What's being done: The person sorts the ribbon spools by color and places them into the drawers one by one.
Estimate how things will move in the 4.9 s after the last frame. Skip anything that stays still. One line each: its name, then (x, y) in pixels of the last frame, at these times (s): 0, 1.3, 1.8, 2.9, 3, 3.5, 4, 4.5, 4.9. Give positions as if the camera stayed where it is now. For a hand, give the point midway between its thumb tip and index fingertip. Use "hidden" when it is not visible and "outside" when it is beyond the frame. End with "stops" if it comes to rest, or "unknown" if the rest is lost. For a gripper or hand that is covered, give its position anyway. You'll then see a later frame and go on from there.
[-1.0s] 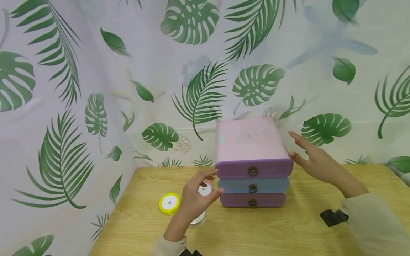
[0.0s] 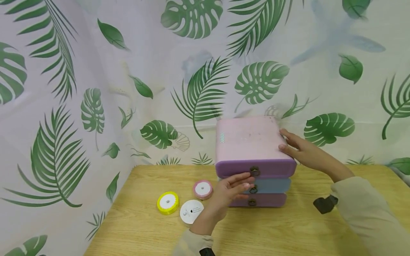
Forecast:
purple top drawer: (256, 169) (257, 172) (259, 182) (264, 197) stops
left hand: (252, 175) (263, 176) (266, 191) (264, 209) (261, 209) (223, 212) (204, 204) stops

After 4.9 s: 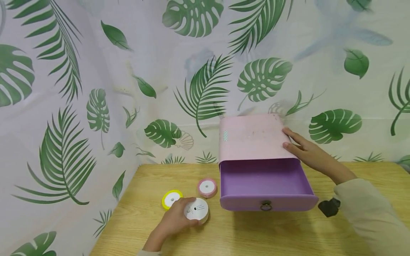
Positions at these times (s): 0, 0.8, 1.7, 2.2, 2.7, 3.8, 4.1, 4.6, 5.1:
white ribbon spool: (197, 210) (199, 183) (243, 178) (239, 184) (247, 186) stops
left hand: (205, 203) (208, 178) (247, 175) (247, 175) (243, 179) (237, 216) (244, 210) (261, 211) (274, 209)

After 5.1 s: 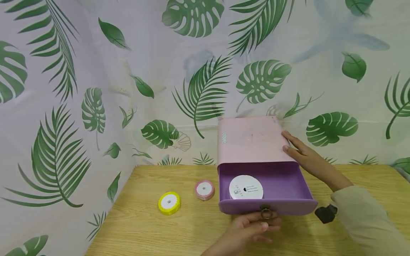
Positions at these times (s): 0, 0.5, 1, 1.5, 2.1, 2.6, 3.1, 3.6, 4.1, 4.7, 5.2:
purple top drawer: (267, 198) (266, 197) (261, 181) (259, 172) stops
blue drawer: hidden hidden hidden (260, 186) (260, 186) (260, 186) (256, 186) (256, 188) (258, 197) (261, 213) (261, 216)
left hand: (273, 212) (274, 208) (270, 187) (268, 175) (262, 182) (254, 189) (265, 190) (263, 195) (266, 203) (268, 226) (255, 233)

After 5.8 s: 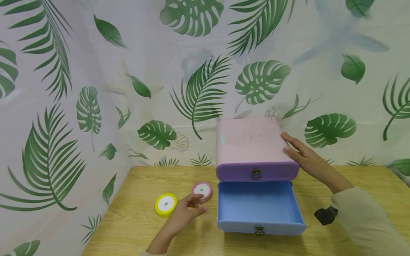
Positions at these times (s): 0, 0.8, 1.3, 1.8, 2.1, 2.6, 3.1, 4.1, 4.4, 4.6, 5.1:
pink ribbon spool: (202, 191) (202, 192) (202, 192) (200, 192) (199, 192) (217, 196) (236, 199) (239, 212) stops
left hand: (212, 196) (207, 188) (209, 187) (206, 187) (206, 188) (222, 191) (239, 195) (231, 228) (245, 235) (249, 233) (260, 235)

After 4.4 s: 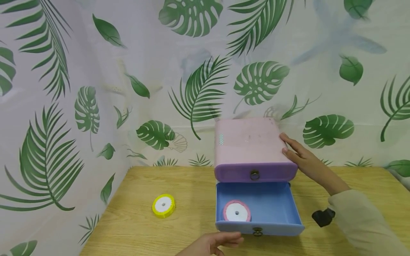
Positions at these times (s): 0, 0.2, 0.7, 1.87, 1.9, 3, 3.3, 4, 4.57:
blue drawer: (258, 219) (258, 219) (258, 219) (255, 194) stops
purple bottom drawer: hidden hidden hidden (261, 204) (261, 204) (261, 204) (252, 203) (252, 205) (254, 214)
left hand: (243, 235) (248, 233) (258, 236) (262, 198) (262, 197) (248, 202) (253, 205) (257, 209) (260, 220)

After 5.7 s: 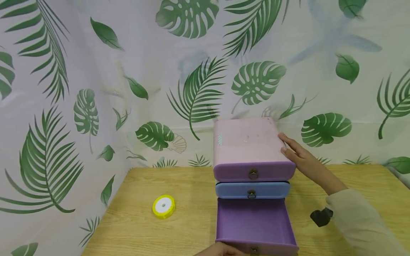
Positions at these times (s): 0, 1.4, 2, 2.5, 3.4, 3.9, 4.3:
yellow ribbon spool: (163, 206) (170, 204) (199, 211) (231, 219) (240, 227) stops

